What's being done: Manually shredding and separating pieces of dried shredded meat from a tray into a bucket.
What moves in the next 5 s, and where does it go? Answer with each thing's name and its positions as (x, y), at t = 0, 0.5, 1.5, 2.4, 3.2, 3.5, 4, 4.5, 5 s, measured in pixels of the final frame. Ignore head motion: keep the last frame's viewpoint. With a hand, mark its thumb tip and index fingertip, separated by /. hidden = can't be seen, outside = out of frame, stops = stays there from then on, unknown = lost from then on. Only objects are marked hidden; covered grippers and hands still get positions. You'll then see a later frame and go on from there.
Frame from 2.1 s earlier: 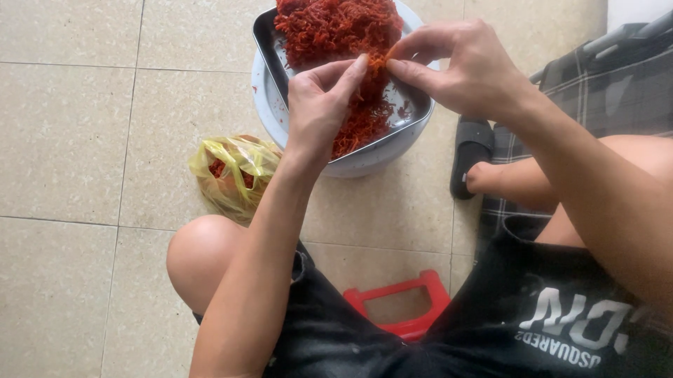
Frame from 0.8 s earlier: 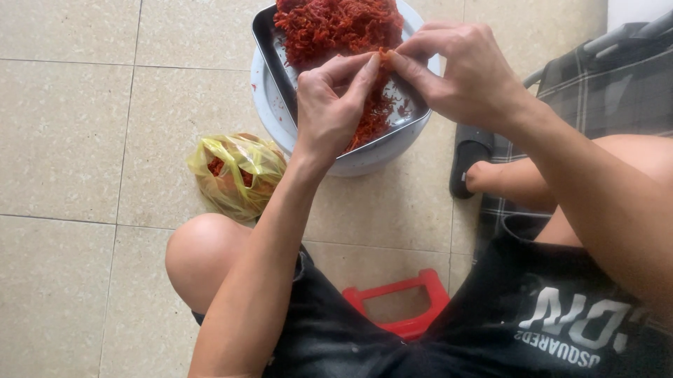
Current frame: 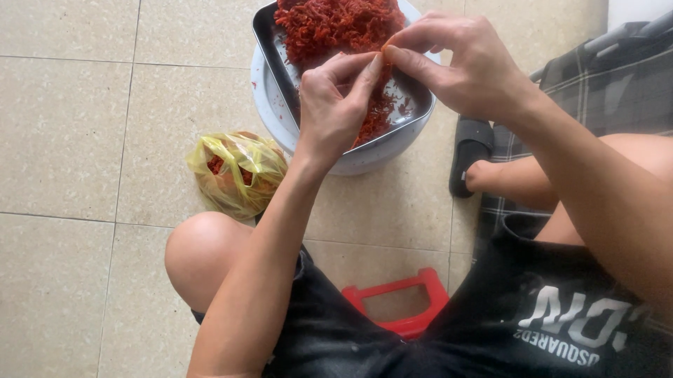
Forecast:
piece of red dried meat: (385, 56) (390, 55) (373, 66) (374, 89) (383, 65) (393, 63) (379, 77) (367, 53) (389, 67)
left hand: (384, 65)/(386, 53) (384, 70)/(379, 60) (364, 64)/(372, 63) (362, 80)/(360, 52) (384, 88)/(379, 59) (383, 89)/(381, 61) (362, 94)/(365, 70) (322, 64)/(324, 53) (357, 57)/(363, 61)
right hand: (394, 59)/(387, 47) (397, 48)/(395, 46) (412, 26)/(407, 25) (395, 92)/(397, 80) (395, 50)/(388, 52) (383, 80)/(389, 73) (410, 84)/(413, 78) (418, 48)/(416, 48) (412, 48)/(407, 45)

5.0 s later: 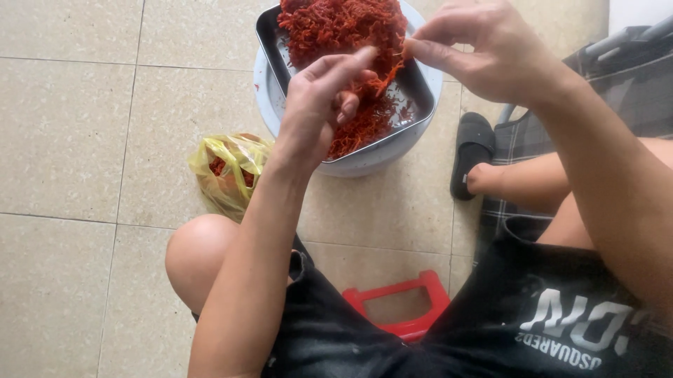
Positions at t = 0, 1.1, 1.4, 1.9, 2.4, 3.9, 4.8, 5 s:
piece of red dried meat: (391, 69) (383, 74) (385, 68) (367, 79) (377, 84) (388, 71) (380, 83) (378, 68)
left hand: (360, 59)/(366, 63) (386, 87)/(381, 78) (376, 78)/(382, 72) (360, 73)/(365, 69) (368, 74)/(377, 75) (376, 79)/(383, 66) (369, 74)/(377, 60) (355, 68)/(364, 56)
right hand: (414, 50)/(410, 48) (389, 80)/(389, 68) (396, 74)/(388, 64) (419, 29)/(413, 28) (399, 85)/(408, 78) (395, 65)/(394, 62) (385, 87)/(386, 77) (404, 62)/(401, 56)

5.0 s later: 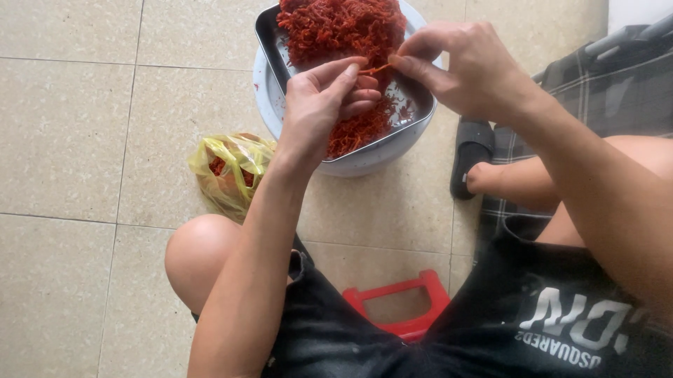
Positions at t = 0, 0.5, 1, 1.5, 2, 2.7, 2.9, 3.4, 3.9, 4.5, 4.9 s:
piece of red dried meat: (375, 69) (383, 76) (370, 72) (374, 65) (380, 61) (380, 56) (379, 54) (373, 56) (375, 61) (368, 59) (375, 62)
left hand: (353, 69)/(362, 57) (354, 63)/(359, 45) (360, 68)/(371, 66) (358, 56)/(373, 64) (377, 72)/(376, 57) (379, 73)/(378, 56) (374, 70)/(374, 50) (358, 61)/(358, 51) (367, 67)/(369, 55) (357, 64)/(356, 53) (372, 77)/(373, 64)
right hand: (402, 63)/(399, 57) (402, 78)/(392, 64) (383, 75)/(382, 71) (393, 61)/(385, 54) (388, 63)/(381, 52) (386, 59)/(380, 49) (389, 55)/(378, 46) (394, 48)/(383, 47) (389, 61)/(386, 55) (384, 79)/(396, 62) (385, 70)/(380, 62)

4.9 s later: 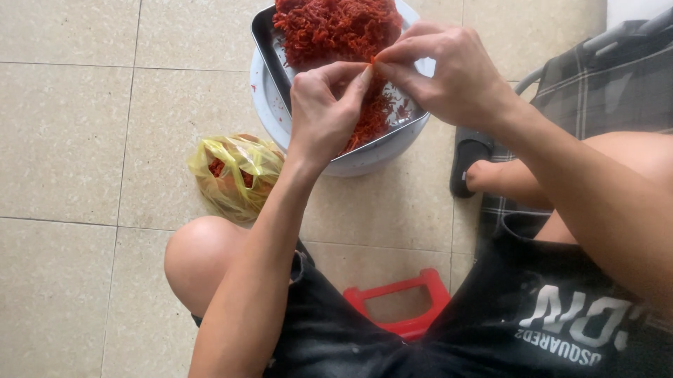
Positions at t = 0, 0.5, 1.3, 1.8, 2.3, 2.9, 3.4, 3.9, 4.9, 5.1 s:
piece of red dried meat: (372, 61) (367, 59) (370, 63) (373, 65) (375, 58) (379, 64) (362, 68) (379, 77) (372, 70) (364, 89)
left hand: (370, 76)/(370, 63) (356, 67)/(358, 59) (361, 67)/(364, 52) (372, 76)/(374, 64) (374, 71)/(374, 59) (371, 68)/(369, 57) (353, 65)/(356, 58) (362, 77)/(368, 74) (359, 64)/(387, 71) (354, 61)/(364, 43)
right hand: (382, 69)/(378, 61) (382, 64)/(381, 59) (387, 66)/(386, 54) (384, 67)/(381, 64) (384, 64)/(380, 56) (389, 58)/(385, 50) (380, 72)/(377, 65) (404, 72)/(397, 65) (388, 76)/(379, 66) (372, 99)/(376, 84)

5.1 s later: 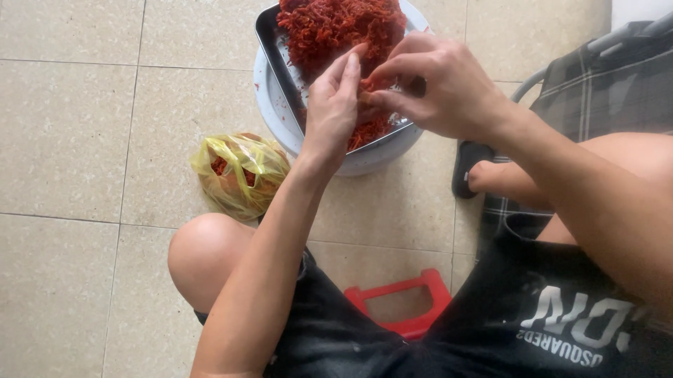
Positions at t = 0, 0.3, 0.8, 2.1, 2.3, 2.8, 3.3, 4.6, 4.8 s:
piece of red dried meat: (366, 88) (362, 76) (380, 75) (382, 67) (382, 66) (375, 68) (387, 74) hidden hidden
left hand: (356, 61)/(366, 42) (342, 56)/(349, 31) (314, 50)/(320, 23) (380, 79)/(389, 67) (384, 75)/(391, 70) (364, 75)/(372, 69) (376, 85)/(376, 72) (366, 116)/(374, 124) (372, 88)/(377, 85)
right hand: (374, 98)/(378, 83) (387, 72)/(389, 68) (391, 77)/(395, 79) (387, 76)/(388, 64) (390, 69)/(395, 66) (399, 73)/(391, 62) (396, 81)/(399, 77) (412, 89)/(399, 84) (398, 85)/(396, 84)

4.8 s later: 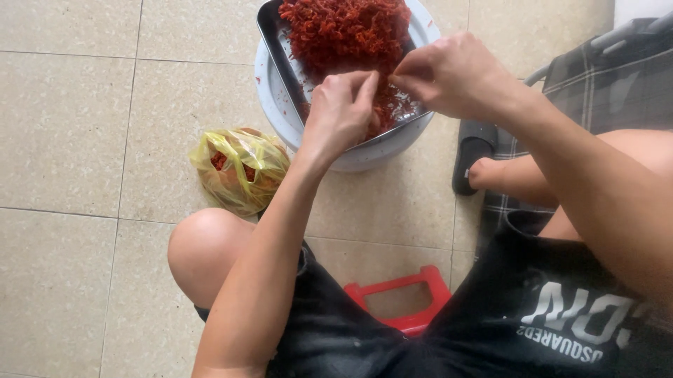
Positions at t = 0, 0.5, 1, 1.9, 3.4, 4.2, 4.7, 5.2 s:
piece of red dried meat: hidden (381, 63) (361, 71) (398, 61) (381, 52) (357, 39) (380, 50) (385, 53)
left hand: (375, 82)/(380, 79) (376, 55)/(393, 82) (342, 46)/(356, 60) (390, 76)/(399, 73) (383, 69)/(387, 63) (354, 50)/(358, 44) (377, 68)/(386, 61) (379, 67)/(379, 57)
right hand: (401, 79)/(398, 78) (394, 62)/(386, 48) (388, 76)/(379, 41) (402, 39)/(398, 25) (397, 61)/(391, 51) (408, 84)/(412, 74) (394, 61)/(386, 49) (393, 63)/(392, 57)

